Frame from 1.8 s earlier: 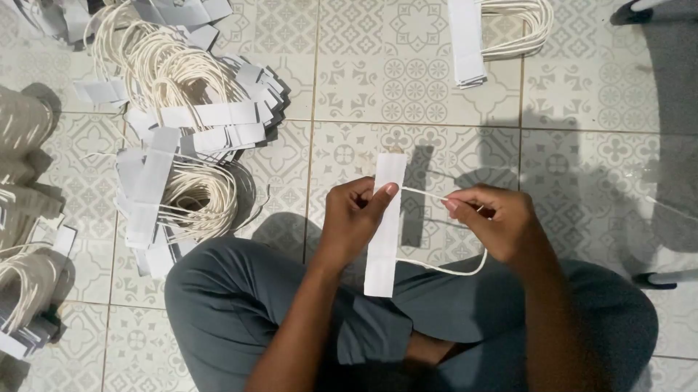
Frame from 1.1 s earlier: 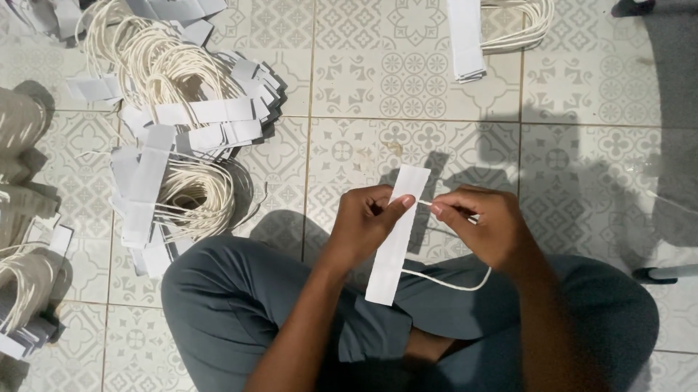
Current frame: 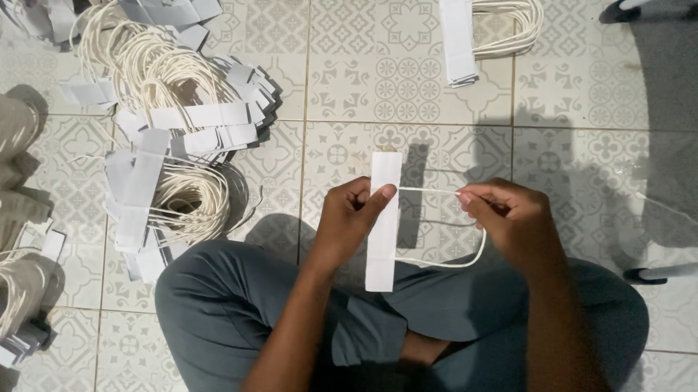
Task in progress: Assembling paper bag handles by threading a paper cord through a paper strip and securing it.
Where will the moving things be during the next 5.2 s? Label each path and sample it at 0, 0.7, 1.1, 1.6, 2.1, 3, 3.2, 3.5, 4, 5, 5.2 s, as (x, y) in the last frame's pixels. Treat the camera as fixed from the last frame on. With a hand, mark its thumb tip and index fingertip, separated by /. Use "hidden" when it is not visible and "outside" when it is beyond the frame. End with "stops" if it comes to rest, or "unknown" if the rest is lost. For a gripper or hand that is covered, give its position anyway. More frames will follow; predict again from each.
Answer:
white paper strip with cord loop handle: (384, 222) (380, 213) (383, 211) (379, 202) (385, 194) (393, 191) (395, 191) (396, 192) (391, 190) stops
left hand: (391, 189)/(375, 216) (397, 195)/(391, 225) (397, 196)/(394, 223) (382, 184)/(396, 205) (393, 191)/(403, 209) (410, 211)/(399, 218) (409, 213)/(400, 218) (410, 214)/(402, 218) (404, 209)/(400, 211) stops
right hand: (466, 200)/(463, 196) (473, 201)/(465, 196) (484, 190)/(470, 191) (486, 176)/(469, 178) (484, 184)/(481, 177) (436, 212)/(433, 199) (434, 212)/(431, 199) (432, 211)/(436, 202) (429, 210)/(428, 211) (448, 206)/(447, 193) (449, 207)/(447, 191)

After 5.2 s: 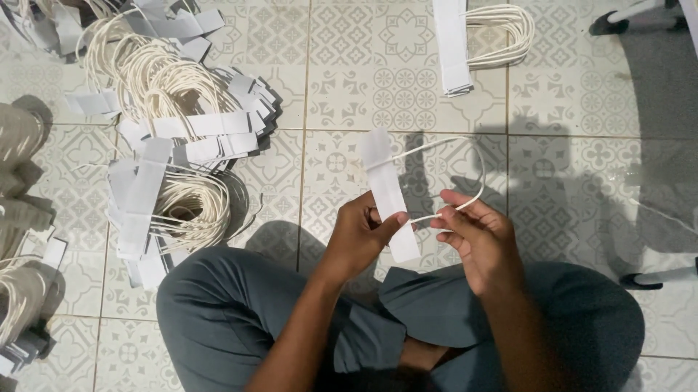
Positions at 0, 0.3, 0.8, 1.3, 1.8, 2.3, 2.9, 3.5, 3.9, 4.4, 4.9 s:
white paper strip with cord loop handle: (389, 196) (390, 197) (391, 199) (389, 200) (388, 198) (392, 201) (393, 200) (394, 196) (388, 225) (390, 230) (393, 232)
right hand: (447, 211)/(445, 196) (460, 206)/(459, 193) (468, 205)/(469, 191) (477, 203)/(479, 198) (479, 198)/(487, 194) (482, 199)/(488, 196) (485, 197)/(491, 193) (482, 199)/(490, 196) (472, 205)/(482, 200) stops

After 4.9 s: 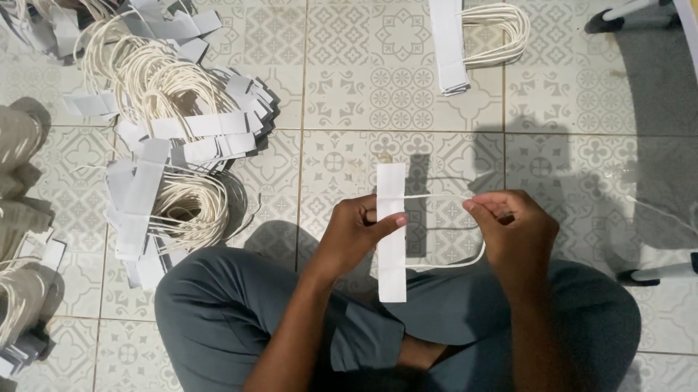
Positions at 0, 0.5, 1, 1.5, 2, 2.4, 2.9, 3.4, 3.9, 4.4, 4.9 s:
white paper strip with cord loop handle: (392, 232) (388, 227) (387, 229) (388, 233) (391, 235) (394, 241) (397, 244) (398, 246) (400, 246) (392, 240) (397, 244)
left hand: (402, 217)/(397, 222) (393, 205)/(386, 229) (397, 204)/(380, 232) (398, 207)/(382, 234) (399, 210)/(386, 236) (403, 215)/(383, 242) (405, 221)/(385, 245) (408, 220)/(382, 245) (411, 222)/(385, 247) (401, 214)/(382, 242) (409, 222)/(385, 246)
right hand: (470, 207)/(478, 203) (468, 206)/(488, 194) (469, 208)/(476, 202) (461, 212)/(468, 206) (443, 221)/(445, 205) (446, 219)/(447, 212) (439, 213)/(439, 215) (432, 216)/(431, 218) (426, 215)/(423, 214) (447, 212)/(446, 212) (427, 221)/(427, 203)

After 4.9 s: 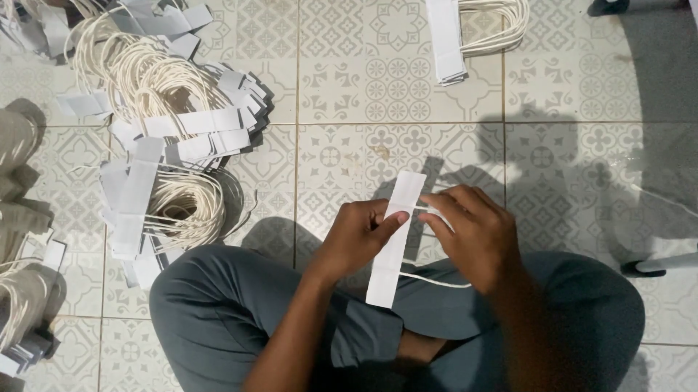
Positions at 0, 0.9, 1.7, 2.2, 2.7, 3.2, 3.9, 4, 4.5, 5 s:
white paper strip with cord loop handle: (394, 238) (383, 230) (380, 222) (386, 232) (390, 237) (394, 241) (379, 226) (380, 226) (381, 210) (381, 195)
left hand: (405, 216)/(381, 241) (395, 206)/(373, 235) (383, 198)/(368, 228) (394, 208)/(374, 236) (399, 216)/(375, 240) (407, 218)/(378, 243) (385, 202)/(369, 231) (387, 202)/(369, 231) (381, 189)/(379, 213) (396, 208)/(386, 197)
right hand: (424, 214)/(424, 196) (447, 199)/(445, 199) (462, 197)/(461, 192) (431, 211)/(433, 187) (432, 206)/(424, 204) (422, 208)/(422, 209) (452, 202)/(453, 189) (456, 197)/(455, 195) (478, 186)/(478, 184) (481, 183)/(488, 177)

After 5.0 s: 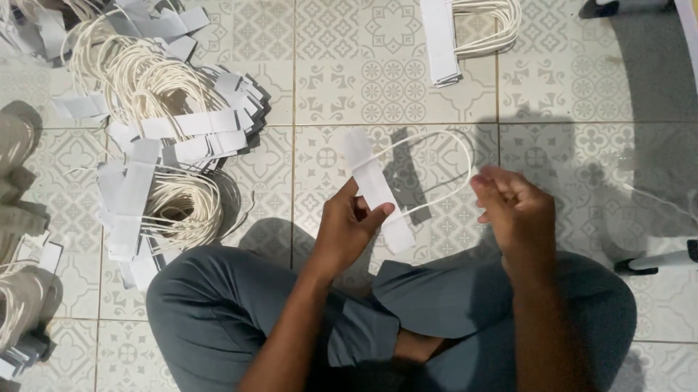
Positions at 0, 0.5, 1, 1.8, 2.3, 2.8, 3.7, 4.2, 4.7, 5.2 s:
white paper strip with cord loop handle: (377, 193) (376, 191) (378, 196) (378, 197) (378, 196) (380, 199) (378, 205) (386, 222) (387, 250) (381, 255)
left hand: (392, 205)/(383, 194) (393, 203)/(381, 202) (393, 209)/(383, 202) (389, 211)/(383, 205) (391, 211)/(384, 204) (390, 214)/(384, 206) (384, 221)/(384, 203) (388, 213)/(390, 222) (388, 201)/(383, 227) (387, 207)/(370, 229)
right hand: (477, 179)/(483, 174) (421, 205)/(419, 202) (428, 204)/(426, 196) (436, 207)/(439, 190) (436, 206)/(442, 192) (436, 208)/(440, 191) (466, 206)/(471, 196) (448, 203)/(444, 196) (434, 211)/(432, 210) (431, 220)/(427, 220)

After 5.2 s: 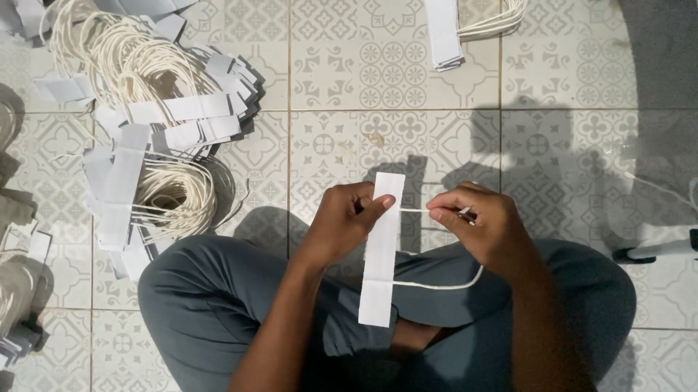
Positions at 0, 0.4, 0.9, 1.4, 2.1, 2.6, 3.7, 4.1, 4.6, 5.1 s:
white paper strip with cord loop handle: (382, 248) (382, 249) (381, 247) (373, 241) (379, 226) (374, 222) (370, 214) (384, 203) (381, 200) (381, 197)
left hand: (389, 200)/(371, 222) (388, 201)/(373, 224) (388, 198)/(372, 224) (380, 192)/(362, 220) (387, 194)/(372, 222) (376, 190)/(365, 219) (371, 183)/(353, 211) (397, 217)/(394, 203) (390, 211)/(386, 186) (390, 205)/(381, 197)
right hand: (434, 214)/(429, 212) (432, 209)/(427, 216) (429, 215)/(424, 219) (447, 214)/(438, 212) (472, 196)/(465, 194) (471, 194)/(463, 192) (474, 195)/(474, 184) (489, 183)/(486, 172) (478, 190)/(477, 172) (467, 193)/(470, 174)

